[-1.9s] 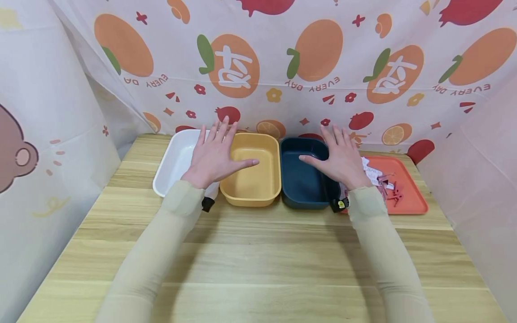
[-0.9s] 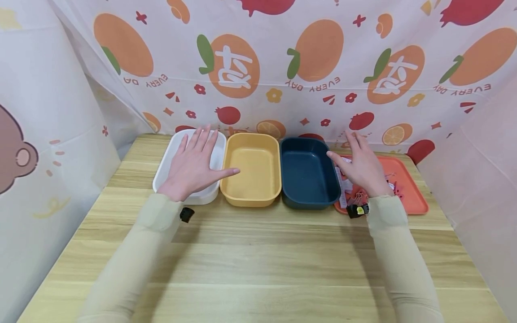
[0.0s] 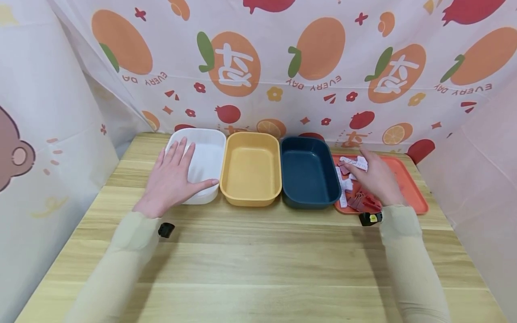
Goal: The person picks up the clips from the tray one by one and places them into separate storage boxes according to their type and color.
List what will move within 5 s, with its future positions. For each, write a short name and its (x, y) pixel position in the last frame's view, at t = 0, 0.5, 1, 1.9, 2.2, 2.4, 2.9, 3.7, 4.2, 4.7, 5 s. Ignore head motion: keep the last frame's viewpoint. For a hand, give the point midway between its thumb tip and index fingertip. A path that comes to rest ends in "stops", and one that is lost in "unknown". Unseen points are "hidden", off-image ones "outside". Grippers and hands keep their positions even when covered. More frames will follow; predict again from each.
pink binder clip: (355, 204) (355, 204) (355, 204) (352, 201) (352, 201) (351, 202) (352, 201) (355, 199) (357, 190) (362, 179) (361, 173)
right hand: (338, 156) (344, 174) (341, 191) (340, 199) (339, 202) (338, 202) (341, 201) (346, 193) (350, 186) (354, 175) (355, 169)

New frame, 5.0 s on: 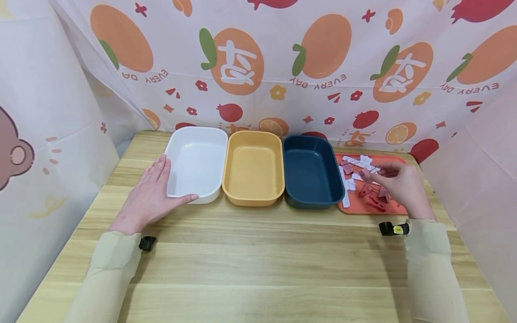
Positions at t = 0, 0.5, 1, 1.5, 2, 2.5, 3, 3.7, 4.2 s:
pink binder clip: (365, 174) (357, 171) (345, 169) (333, 167) (324, 167) (315, 167) (303, 166) (287, 164) (275, 169)
right hand: (359, 170) (351, 165) (338, 162) (326, 161) (316, 161) (308, 162) (295, 160) (278, 157) (265, 162)

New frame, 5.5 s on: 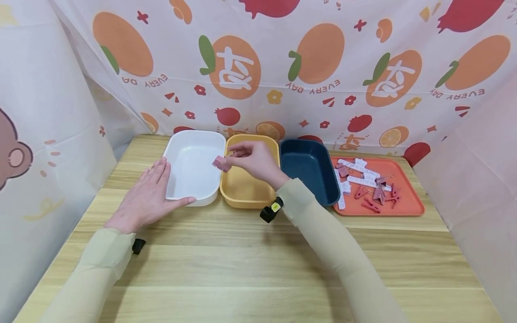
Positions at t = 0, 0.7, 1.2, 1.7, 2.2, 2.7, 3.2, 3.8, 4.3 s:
pink binder clip: (221, 162) (203, 147) (197, 149) (205, 157) stops
right hand: (211, 155) (191, 139) (186, 141) (189, 137) (184, 136) (188, 135) (197, 134) (209, 137) (220, 139)

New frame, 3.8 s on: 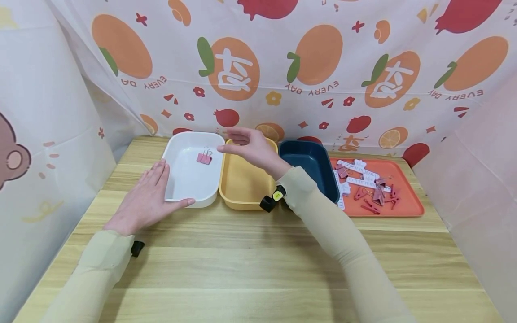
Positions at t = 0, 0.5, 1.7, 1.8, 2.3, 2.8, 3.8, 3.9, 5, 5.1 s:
right hand: (208, 138) (219, 140) (257, 145) (261, 145) (286, 139) (312, 136) (339, 139) (341, 140) (345, 150) (345, 150)

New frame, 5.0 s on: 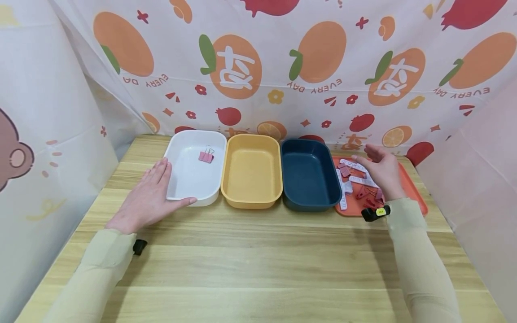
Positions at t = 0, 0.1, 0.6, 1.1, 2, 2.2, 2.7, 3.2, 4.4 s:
right hand: (348, 148) (348, 149) (342, 153) (340, 157) (340, 167) (342, 168) (341, 171) (343, 170) (342, 166)

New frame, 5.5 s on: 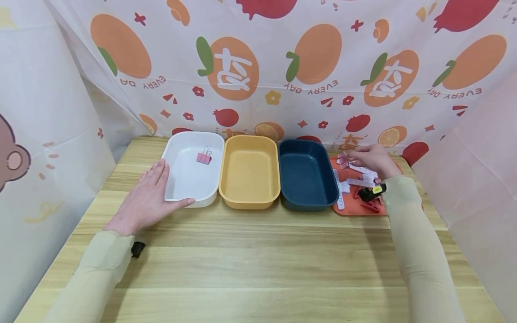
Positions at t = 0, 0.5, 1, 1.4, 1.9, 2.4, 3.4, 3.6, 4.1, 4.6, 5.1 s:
pair of pink binder clips: (343, 161) (338, 159) (329, 158) (319, 155) (305, 154) (293, 156) (273, 163) (269, 166) (261, 168) (246, 172) (232, 169)
right hand: (334, 153) (328, 152) (318, 149) (307, 147) (293, 145) (282, 148) (259, 156) (255, 158) (246, 160) (230, 164) (215, 161)

